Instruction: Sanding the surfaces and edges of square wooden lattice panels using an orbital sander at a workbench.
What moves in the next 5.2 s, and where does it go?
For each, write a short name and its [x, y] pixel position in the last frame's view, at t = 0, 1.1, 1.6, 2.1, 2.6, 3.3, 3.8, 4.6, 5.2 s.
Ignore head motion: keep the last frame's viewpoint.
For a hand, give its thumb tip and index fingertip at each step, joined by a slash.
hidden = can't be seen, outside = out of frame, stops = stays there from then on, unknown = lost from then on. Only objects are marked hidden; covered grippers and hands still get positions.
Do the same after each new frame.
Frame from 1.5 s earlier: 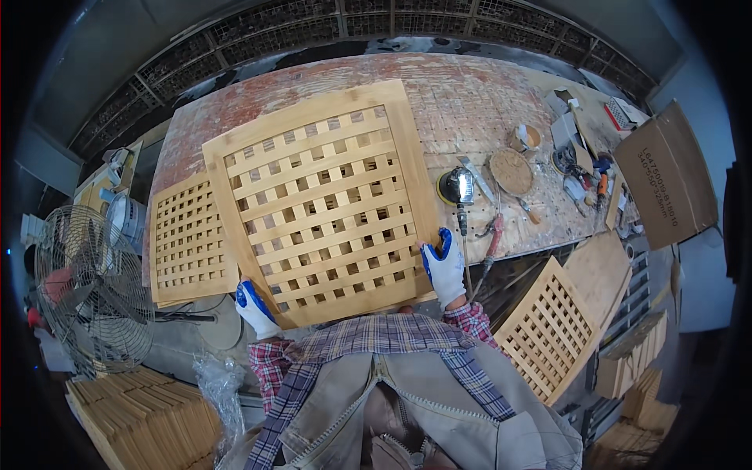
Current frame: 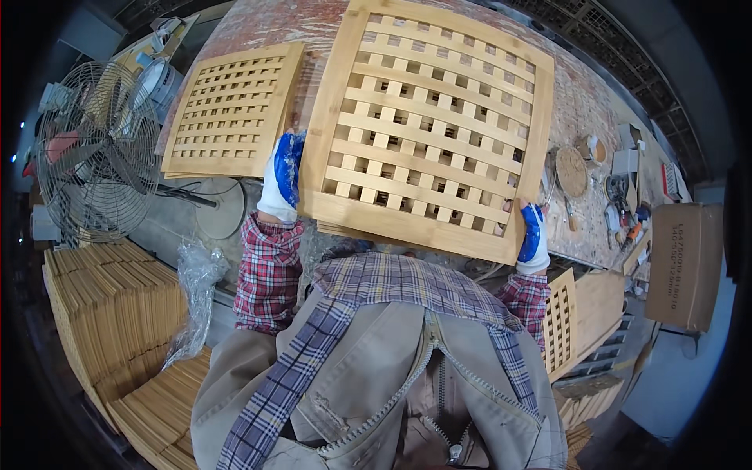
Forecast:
square wooden lattice panel: [429, 127] [540, 87] [407, 152] [401, 161] [410, 156] [417, 161] [418, 153] stops
left hand: [285, 139]/[303, 129] [298, 108]/[323, 98] [295, 149]/[318, 152] [301, 171]/[309, 168] [312, 167]/[320, 166] [307, 166]/[310, 174] stops
right hand: [527, 208]/[522, 200] [598, 184]/[604, 169] [443, 252]/[438, 235] [436, 267]/[444, 246] [466, 258]/[477, 237] [458, 266]/[474, 242] [454, 269]/[476, 244] [451, 269]/[476, 247] unknown

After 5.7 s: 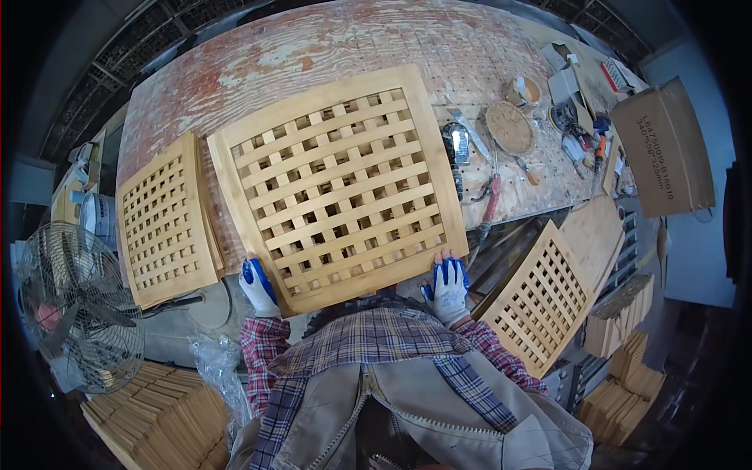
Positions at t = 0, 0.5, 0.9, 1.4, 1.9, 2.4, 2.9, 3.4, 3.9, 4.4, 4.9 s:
square wooden lattice panel: [341, 188] [340, 190] [342, 190] [340, 190] [339, 188] [338, 189] [341, 198] [335, 193] [342, 191] [340, 192] [317, 200]
orbital sander with yellow pad: [456, 142] [456, 142] [456, 142] [456, 142] [456, 142] [456, 142] [457, 140] [458, 138] [455, 127] [454, 139] [468, 148]
left hand: [250, 259]/[262, 265] [251, 256]/[264, 265] [255, 256]/[266, 266] [255, 255]/[266, 266] [264, 257]/[271, 261] [259, 256]/[268, 263] [261, 256]/[272, 264] [271, 221]/[257, 202] [301, 180]/[287, 160] [278, 248]/[248, 240] [273, 233]/[246, 233]

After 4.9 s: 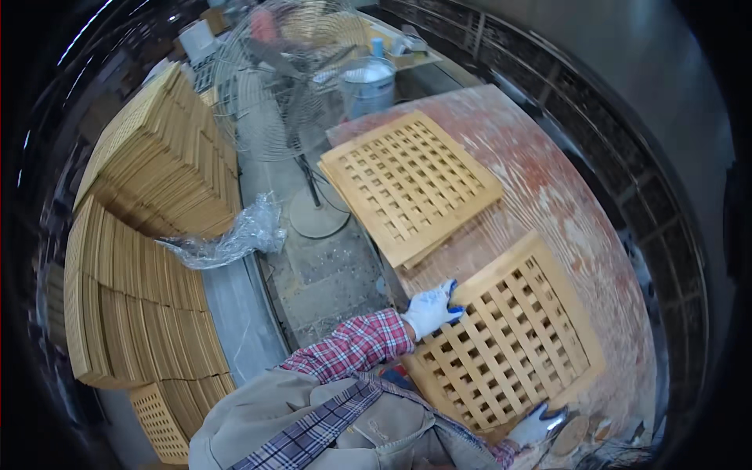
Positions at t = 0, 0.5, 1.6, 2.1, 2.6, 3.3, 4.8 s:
square wooden lattice panel: [505, 341] [276, 241] [191, 97] [237, 61] [258, 52] [305, 39] [321, 27]
left hand: [462, 310]/[451, 281] [207, 266]/[212, 265] [166, 125]/[170, 128] [210, 78]/[216, 80] [231, 65]/[239, 69] [275, 43]/[281, 46] [299, 32]/[306, 35]
right hand: [548, 404]/[567, 407] [383, 280]/[416, 267] [273, 200]/[284, 199] [267, 181]/[273, 183] [287, 108]/[289, 111] [315, 58]/[319, 61] [311, 39]/[314, 41]

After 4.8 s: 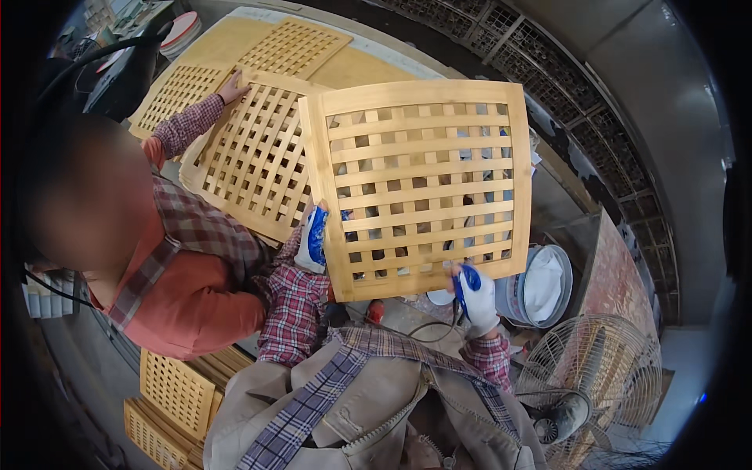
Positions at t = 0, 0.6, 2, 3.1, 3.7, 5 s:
square wooden lattice panel: [421, 188] [437, 198] [425, 205] [455, 214] [443, 212] [452, 248]
left hand: [324, 203]/[338, 193] [325, 197]/[339, 193] [290, 186]/[279, 179] [323, 138]/[343, 129] [330, 205]/[355, 201] [346, 210]/[363, 211]
right hand: [456, 274]/[455, 266] [394, 170]/[400, 139] [418, 200]/[431, 173] [446, 321]/[450, 317] [438, 315]/[442, 309] [514, 308]/[519, 308]

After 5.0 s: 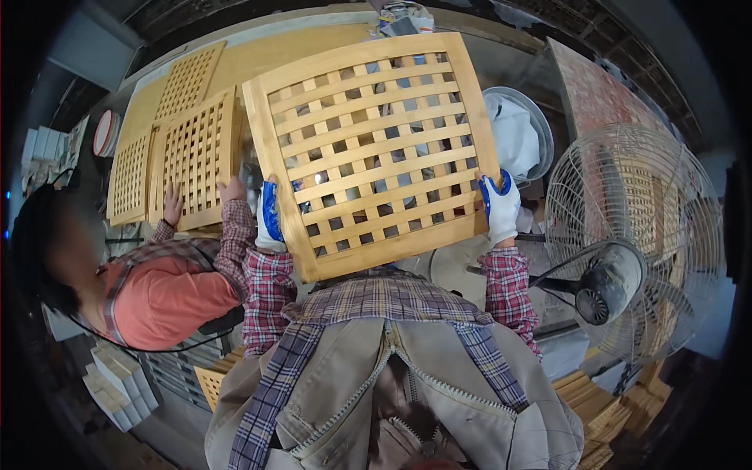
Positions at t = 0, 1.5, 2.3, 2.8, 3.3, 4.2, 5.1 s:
square wooden lattice panel: [376, 153] [488, 354] [546, 412] [620, 370] [641, 303] [667, 243] [670, 213]
orbital sander with yellow pad: hidden hidden hidden [689, 214] [689, 214] [689, 214] [683, 196]
left hand: [269, 179]/[287, 171] [480, 340]/[491, 325] [561, 409]/[573, 406] [624, 368]/[631, 359] [637, 310]/[636, 299] [655, 244]/[651, 236] [664, 208]/[665, 198]
right hand: [483, 175]/[492, 173] [467, 365]/[475, 352] [518, 413]/[524, 404] [592, 382]/[592, 374] [622, 329]/[618, 324] [669, 259]/[665, 262] [669, 198]/[675, 192]

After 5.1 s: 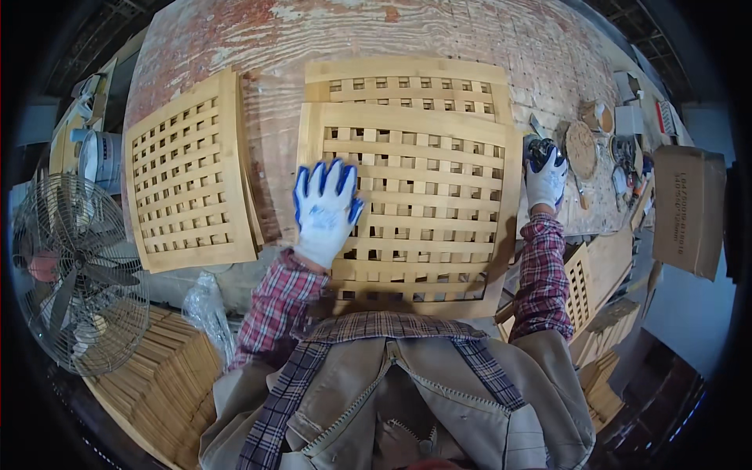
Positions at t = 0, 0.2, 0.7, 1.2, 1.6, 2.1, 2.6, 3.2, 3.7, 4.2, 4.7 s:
square wooden lattice panel: [409, 208] [410, 207] [407, 206] [403, 202] [398, 199] stops
orbital sander with yellow pad: [541, 154] [540, 152] [542, 151] [352, 166] [328, 162] [330, 164] [321, 166] [327, 161] [327, 163] [319, 161] [334, 163]
left hand: [356, 193]/[347, 164] [380, 179]/[372, 149] [351, 179]/[333, 147] [344, 174]/[320, 146] [346, 175]/[323, 146] stops
right hand: [530, 161]/[555, 148] [532, 151]/[560, 140] [543, 147]/[574, 129] [397, 178]/[381, 137] [400, 173]/[383, 132] [400, 177]/[395, 132] [400, 176]/[390, 130] stops

